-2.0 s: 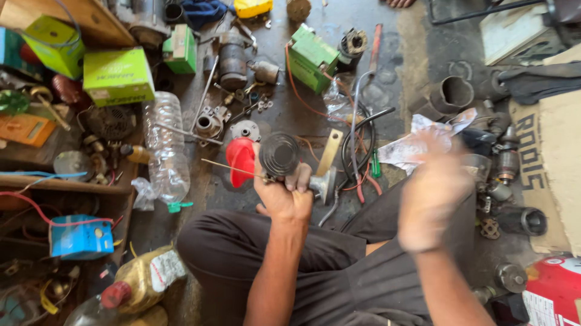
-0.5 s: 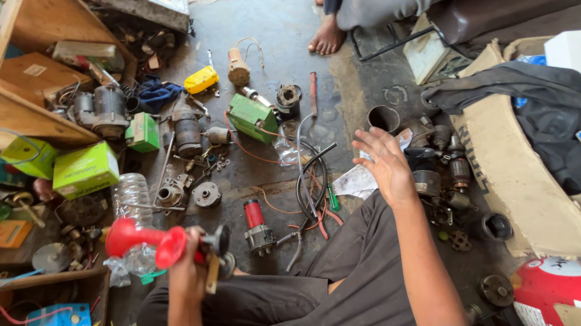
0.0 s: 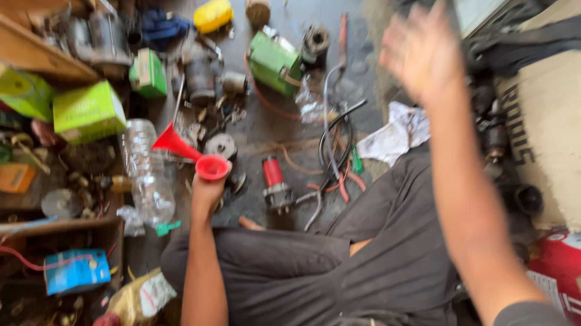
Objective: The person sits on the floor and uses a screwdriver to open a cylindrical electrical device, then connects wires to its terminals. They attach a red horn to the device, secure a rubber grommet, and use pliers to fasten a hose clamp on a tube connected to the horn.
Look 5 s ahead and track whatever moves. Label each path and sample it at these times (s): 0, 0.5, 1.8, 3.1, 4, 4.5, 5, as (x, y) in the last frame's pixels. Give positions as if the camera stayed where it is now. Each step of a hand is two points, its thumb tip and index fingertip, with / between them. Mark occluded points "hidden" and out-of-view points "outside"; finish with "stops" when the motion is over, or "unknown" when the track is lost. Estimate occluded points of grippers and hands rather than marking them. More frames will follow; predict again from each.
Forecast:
twin red air horn with metal bracket: (202, 161) (223, 166) stops
single red trumpet horn: hidden (408, 57) (261, 180) (271, 145) (264, 154) (269, 173) (315, 176)
round black horn cap: hidden hidden hidden hidden (377, 22) (302, 188) (335, 201)
white cloth rag: (392, 134) (392, 134) (475, 129) (378, 198) (330, 182) stops
left hand: (228, 166)/(223, 164) (241, 177)/(227, 172) (257, 197)/(274, 194) (257, 145)/(271, 138) (273, 161)/(295, 157) (301, 191)/(303, 167) (331, 215)/(327, 183)
right hand: (438, 13)/(411, 11) (402, 62)/(386, 68) (501, 151)/(510, 142) (401, 167)/(400, 167) (384, 29)/(382, 23) (316, 187)/(314, 172) (353, 204)/(351, 195)

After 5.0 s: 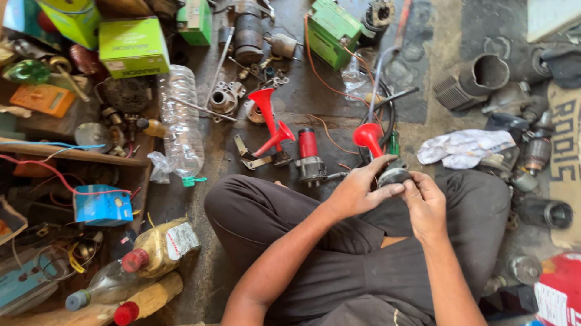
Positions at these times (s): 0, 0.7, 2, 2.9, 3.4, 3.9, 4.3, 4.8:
single red trumpet horn: (375, 149) (389, 149) (435, 217) (504, 234) (425, 195) (406, 204) (408, 197) (396, 220)
round black horn cap: (393, 177) (395, 184) (480, 182) outside (428, 188) (426, 187) (434, 172) (411, 184)
left hand: (398, 188)/(393, 158) (401, 190)/(404, 166) (383, 130)/(426, 141) (387, 133)/(437, 146) (366, 125)/(419, 125) (355, 123)/(408, 111) (351, 123)/(405, 116) (356, 125)/(405, 115)
right hand: (406, 184)/(404, 175) (406, 193)/(410, 176) (520, 181)/(476, 161) (449, 195)/(466, 177) (404, 206)/(444, 171) (417, 207)/(454, 175) (415, 199)/(441, 173) (412, 203)/(435, 178)

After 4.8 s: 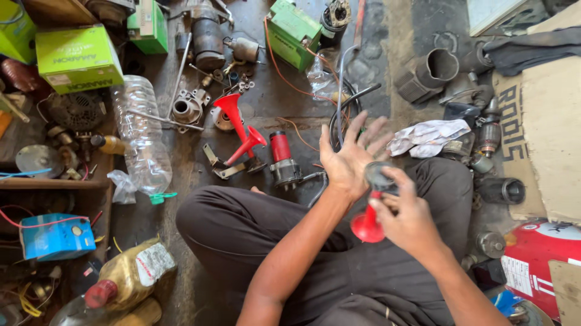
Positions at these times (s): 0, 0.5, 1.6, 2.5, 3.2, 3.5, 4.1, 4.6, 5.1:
single red trumpet horn: (372, 213) (366, 221) (473, 236) (450, 233) (447, 224) (402, 228) (286, 179) (276, 192) (334, 193)
round black horn cap: (382, 176) (387, 180) (511, 177) (491, 197) (507, 186) (451, 195) (265, 142) (305, 166) (355, 191)
white cloth rag: (428, 137) (428, 137) (428, 137) (428, 137) (434, 135) (373, 157) stops
black and clear hose bundle: (345, 107) (345, 107) (345, 107) (345, 107) (345, 107) (345, 107) (335, 130) (344, 119) (402, 148)
left hand: (324, 123)/(370, 110) (325, 128)/(365, 117) (400, 102)/(443, 93) (420, 143)/(426, 121) (449, 150)/(449, 118) (392, 201)/(389, 176) (285, 154)/(288, 138) (309, 177)/(302, 158) (336, 184)/(330, 168)
right hand: (385, 194)/(404, 168) (381, 201)/(400, 169) (506, 210)/(495, 197) (485, 221)/(475, 211) (493, 214)/(487, 185) (423, 216)/(445, 179) (323, 196)/(309, 183) (360, 176)/(361, 166) (496, 151)/(484, 150)

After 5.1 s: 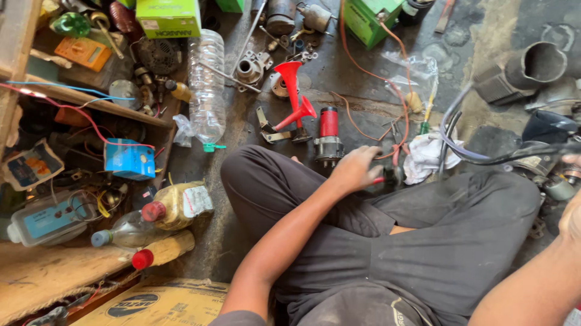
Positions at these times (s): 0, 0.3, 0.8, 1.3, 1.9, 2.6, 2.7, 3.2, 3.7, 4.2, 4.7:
single red trumpet horn: (377, 179) (356, 172) stops
black and clear hose bundle: (468, 149) (469, 153) (451, 212) (445, 218) (443, 218) (445, 214) (446, 215) (441, 218) (440, 213) stops
red and silver cylindrical air compressor: (329, 134) (329, 134) (327, 120) (337, 126) (337, 126) (339, 122) (340, 122) (336, 132) (340, 127) stops
left hand: (379, 168)/(378, 150) (366, 146)/(364, 137) (348, 146)/(318, 115) (332, 117)/(342, 117) (333, 117)/(335, 115) (342, 121)/(335, 114) (342, 121)/(335, 115) (332, 120)/(339, 120) (335, 116)/(342, 118) (336, 117)/(343, 119) (337, 118)/(338, 119)
right hand: outside/(573, 169) outside (508, 207)/(510, 188) (365, 169)/(368, 160) (362, 154)/(361, 152) (363, 153)/(363, 153) (363, 152)/(363, 152) (353, 157)/(354, 150) (349, 160)/(352, 152) stops

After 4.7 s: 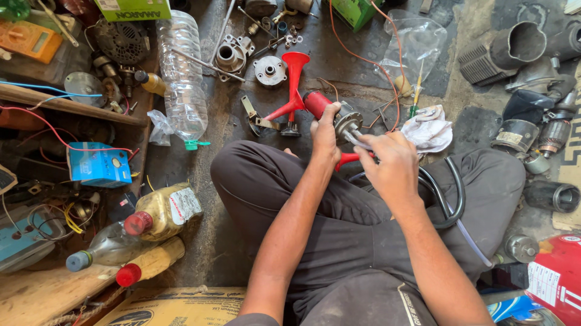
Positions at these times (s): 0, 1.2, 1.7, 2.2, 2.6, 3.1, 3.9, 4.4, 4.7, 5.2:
black and clear hose bundle: (442, 194) (422, 167) (456, 155) (451, 159) (463, 156) (451, 155) (430, 157) (430, 161) stops
red and silver cylindrical air compressor: (333, 112) (328, 118) (325, 119) (349, 130) (346, 126) stops
red-handled pliers: (389, 130) (389, 130) (389, 130) (389, 130) (389, 130) (387, 130) (456, 167) (390, 185) (392, 179) (388, 175)
left hand: (335, 105)/(334, 107) (328, 105)/(335, 108) (338, 112)/(299, 121) (356, 141)/(340, 120) (392, 159)/(389, 148) (388, 157)/(388, 148) (388, 148)/(387, 141) (378, 157)/(376, 156) (382, 148)/(380, 146) (381, 145)/(380, 140)
right hand: (356, 150)/(361, 139) (448, 158)/(450, 144) (391, 159)/(398, 135) (389, 164)/(389, 157) (410, 158)/(412, 146) (393, 131)/(403, 121) (460, 174)/(467, 148) (394, 206)/(387, 192) (402, 207)/(387, 193) (397, 201)/(383, 186)

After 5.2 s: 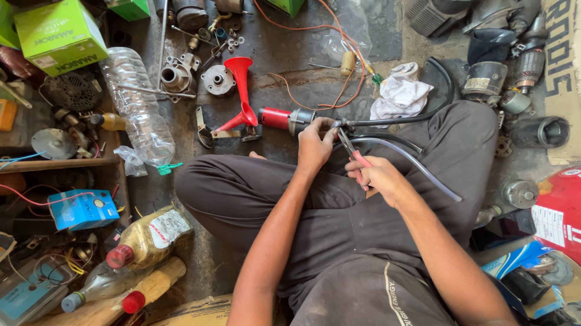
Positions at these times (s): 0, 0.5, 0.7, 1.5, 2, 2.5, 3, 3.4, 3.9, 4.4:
red-handled pliers: (356, 155) (351, 148) (349, 147) (348, 143) (352, 142) (362, 159) (366, 156) (360, 155) (351, 142) (347, 145)
right hand: (364, 181)/(351, 168) (357, 172)/(345, 159) (354, 168)/(345, 157) (340, 157)/(350, 160) (354, 155)/(344, 160) (369, 177)/(371, 169) (359, 170)/(357, 171) (361, 166)/(363, 174) (346, 152)/(354, 145) (332, 161)/(341, 152)

